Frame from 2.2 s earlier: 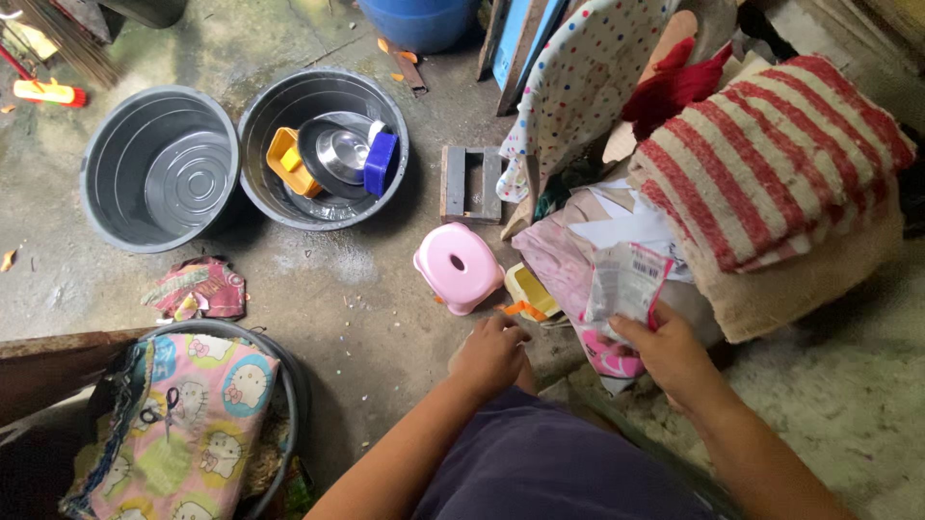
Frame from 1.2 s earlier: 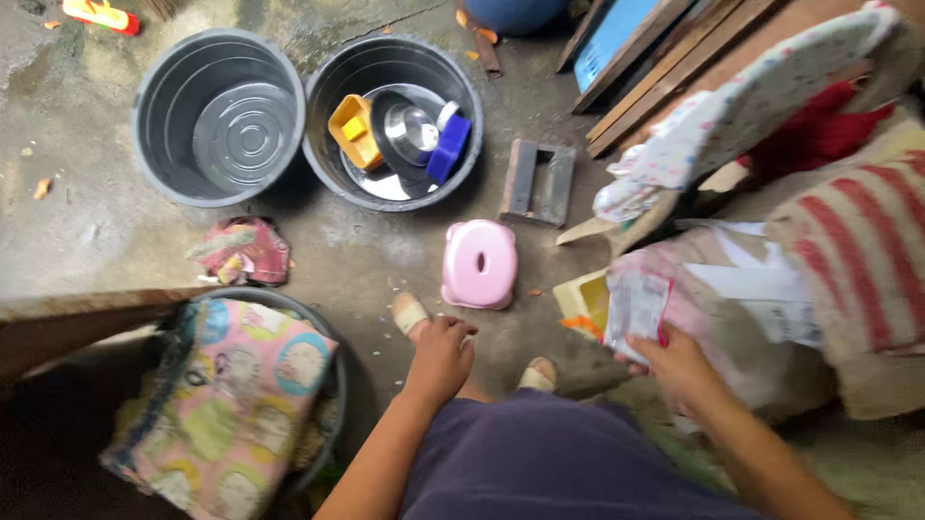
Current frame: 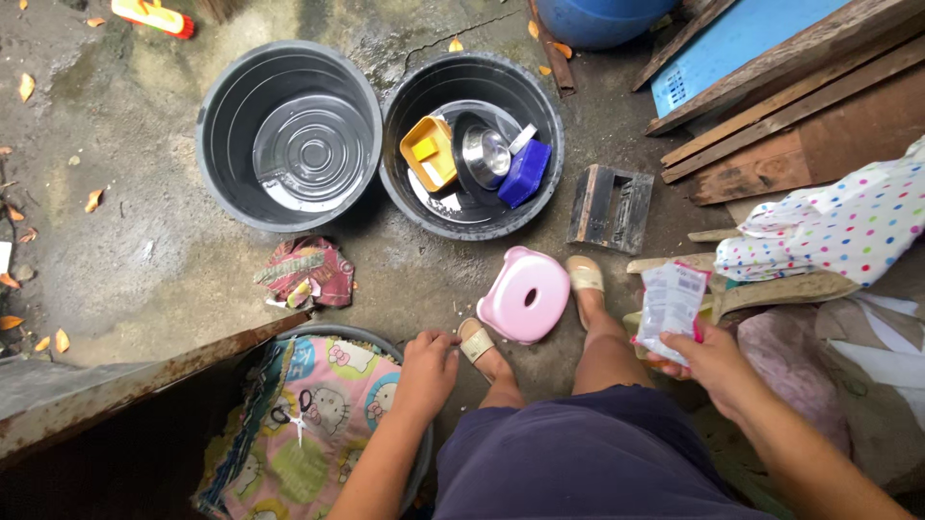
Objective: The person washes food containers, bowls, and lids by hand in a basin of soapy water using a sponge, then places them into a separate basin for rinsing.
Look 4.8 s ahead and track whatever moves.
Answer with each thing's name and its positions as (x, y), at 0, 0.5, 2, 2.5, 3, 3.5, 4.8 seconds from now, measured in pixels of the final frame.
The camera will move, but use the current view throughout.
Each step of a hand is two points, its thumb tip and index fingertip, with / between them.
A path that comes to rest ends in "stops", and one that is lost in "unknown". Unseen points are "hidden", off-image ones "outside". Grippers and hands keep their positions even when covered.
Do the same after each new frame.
pink and white detergent sachet: (672, 308) (659, 225) (609, 133) (596, 116) (588, 117) (512, 181) (480, 216)
left hand: (455, 355)/(456, 340) (487, 290)/(487, 274) (412, 198)/(416, 187) (441, 169)/(444, 162) (461, 154)/(461, 143) (405, 185)/(409, 179) (412, 191)/(416, 187)
right hand: (665, 335)/(658, 330) (671, 241)/(660, 233) (583, 137)/(586, 139) (585, 112)/(584, 116) (582, 109)/(583, 112) (509, 178)/(510, 169) (479, 202)/(481, 197)

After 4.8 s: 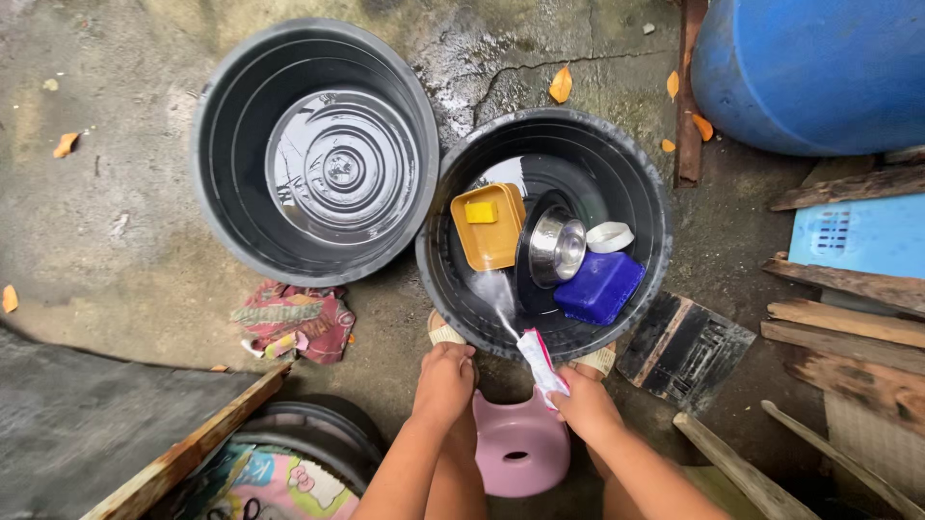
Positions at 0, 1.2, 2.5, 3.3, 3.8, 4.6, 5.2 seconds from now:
pink and white detergent sachet: (541, 364) (702, 251) hidden (685, 351) stops
yellow plastic food container: (487, 227) (487, 227) (503, 258) (504, 231) (490, 249) (493, 281) (501, 310)
yellow sponge: (481, 212) (481, 212) (481, 212) (487, 234) (512, 289) (514, 301) (516, 313)
left hand: (465, 362)/(472, 350) (460, 246)/(456, 243) (484, 288)/(484, 281) (483, 254)/(474, 256) (481, 254)/(474, 250) (498, 270)/(479, 249) (476, 311)/(462, 276)
right hand: (550, 395)/(554, 379) (690, 251)/(692, 235) (529, 314)/(528, 290) (488, 250)/(495, 229) (518, 299)/(517, 286) (508, 306)/(505, 293) (514, 316)/(510, 287)

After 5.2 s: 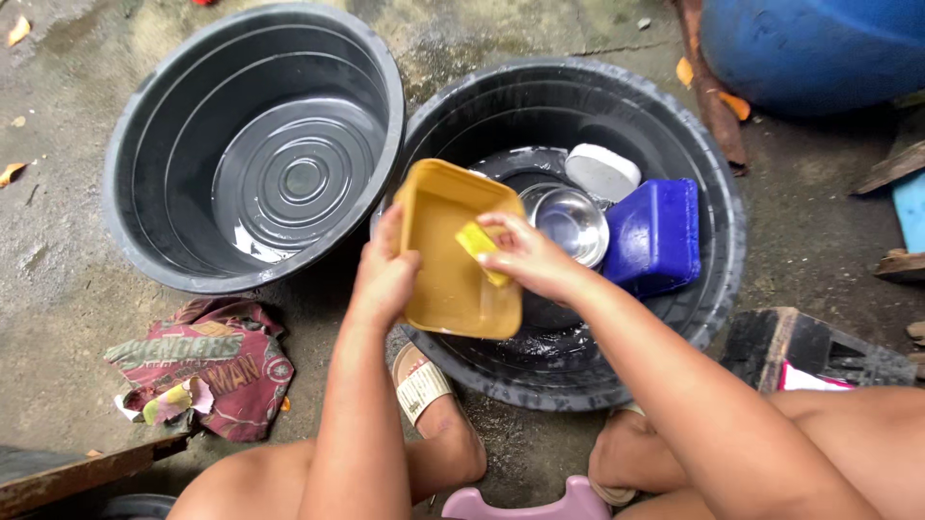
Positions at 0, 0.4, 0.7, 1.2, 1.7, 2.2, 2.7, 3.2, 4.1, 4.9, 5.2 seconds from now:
yellow plastic food container: (460, 250) (538, 243) (515, 242) (558, 276) (428, 214) (441, 230) (442, 230) (466, 242) (577, 294) (555, 291) (535, 231)
yellow sponge: (483, 251) (494, 289) (547, 298) (546, 243) (514, 327) (485, 327) (508, 326) (548, 298) hidden (557, 274) (601, 265)
left hand: (421, 257)/(401, 207) (477, 241)/(459, 210) (465, 234)/(440, 202) (504, 253)/(492, 225) (419, 213)/(377, 190) (415, 226)/(385, 208) (410, 225)/(382, 210) (431, 232)/(408, 217) (512, 274)/(515, 250) (508, 265)/(493, 239) (521, 231)/(490, 181)
right hand: (480, 258)/(476, 222) (495, 260)/(492, 255) (567, 309)/(557, 292) (556, 264)/(564, 234) (517, 325)/(507, 306) (491, 347)/(482, 341) (520, 338)/(509, 335) (550, 282)/(536, 288) (530, 289)/(525, 271) (562, 276)/(565, 261) (612, 254)/(601, 239)

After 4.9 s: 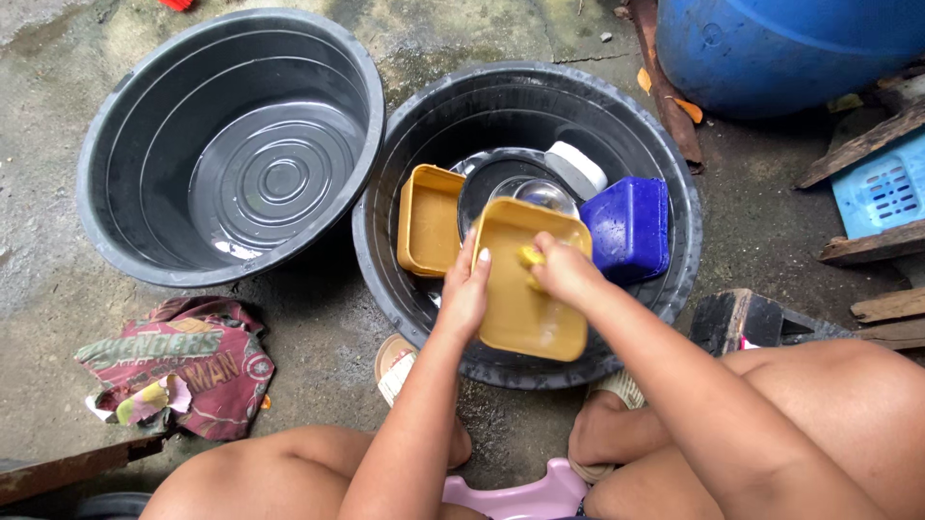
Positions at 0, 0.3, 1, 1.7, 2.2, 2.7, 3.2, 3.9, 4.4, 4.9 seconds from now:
yellow plastic food container: (530, 279) (511, 215) (479, 216) (518, 256) (551, 272) (553, 281) (554, 283) (544, 272) (521, 265) (531, 260)
yellow sponge: (532, 261) (572, 253) (538, 262) (535, 249) (532, 239) hidden hidden hidden hidden hidden
left hand: (486, 252)/(472, 229) (497, 212)/(469, 167) (475, 221)/(443, 177) (467, 244)/(455, 226) (496, 251)/(491, 230) (495, 270)/(494, 252) (515, 264)/(499, 237) (492, 260)/(476, 234) (484, 251)/(469, 220) (473, 256)/(465, 241)
right hand: (537, 265)/(539, 251) (582, 243)/(572, 231) (537, 243)/(528, 240) (494, 320)/(491, 309) (545, 254)/(544, 242) (493, 275)/(494, 267) (562, 262)/(559, 244) (495, 271)/(489, 268) (527, 302)/(534, 296) (473, 281)/(470, 278)

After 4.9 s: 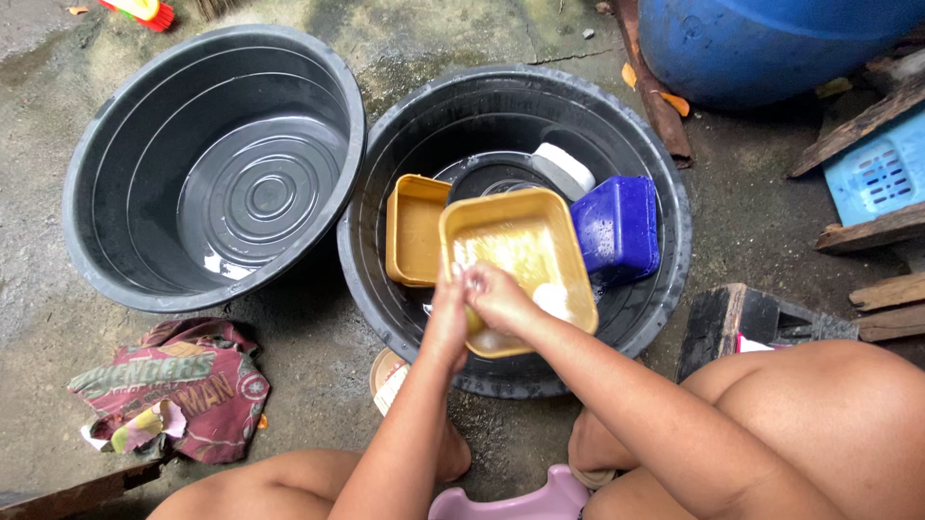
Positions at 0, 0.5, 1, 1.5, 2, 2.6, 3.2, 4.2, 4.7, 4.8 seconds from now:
yellow plastic food container: (516, 269) (530, 290) (508, 273) (517, 278) (502, 267) (515, 283) (498, 264) (505, 273) (498, 260) (504, 257)
left hand: (457, 268)/(450, 252) (485, 263)/(473, 234) (453, 267)/(447, 246) (471, 261)/(458, 232) (444, 263)/(450, 253) (476, 268)/(465, 237) (439, 255)/(430, 232) (469, 258)/(453, 227) (445, 248)/(429, 223) (448, 249)/(429, 225)
right hand: (460, 291)/(458, 288) (543, 256)/(546, 246) (458, 315)/(462, 305) (535, 287)/(535, 286) (467, 319)/(463, 305) (539, 276)/(536, 270) (468, 318)/(467, 313) (524, 276)/(523, 266) (466, 323)/(464, 319) (461, 311)/(457, 309)

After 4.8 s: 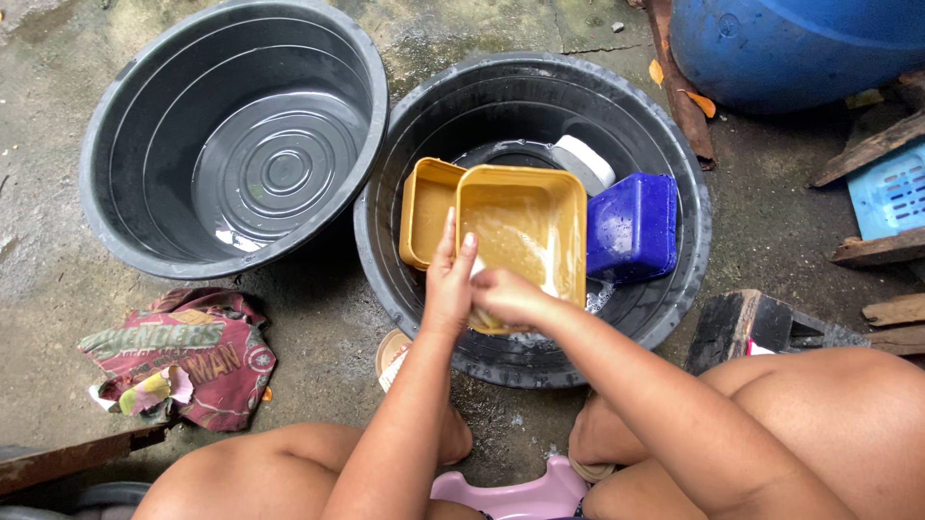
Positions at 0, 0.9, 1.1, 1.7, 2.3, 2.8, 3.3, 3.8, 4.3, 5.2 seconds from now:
yellow plastic food container: (522, 246) (567, 190) (524, 193) (507, 268) (516, 279) (510, 281) (511, 271) (506, 277) (504, 270) (507, 278)
yellow sponge: (484, 312) hidden hidden (511, 234) (555, 221) (524, 231) (563, 210) (515, 229) (560, 210) (549, 219)
left hand: (467, 233)/(448, 208) (529, 255)/(528, 195) (478, 210)/(444, 162) (499, 249)/(501, 235) (456, 224)/(467, 263) (469, 236)/(471, 263) (427, 229)/(444, 263) (454, 228)/(464, 259) (420, 222)/(433, 261) (452, 225)/(458, 262)
right hand: (473, 297)/(469, 295) (557, 234)/(532, 224) (572, 229)/(539, 224) (508, 257)/(517, 223) (536, 220)/(533, 215) (525, 242)/(521, 214) (546, 206)/(544, 206) (505, 231)/(506, 212) (547, 207)/(547, 202) (528, 211)/(532, 200)

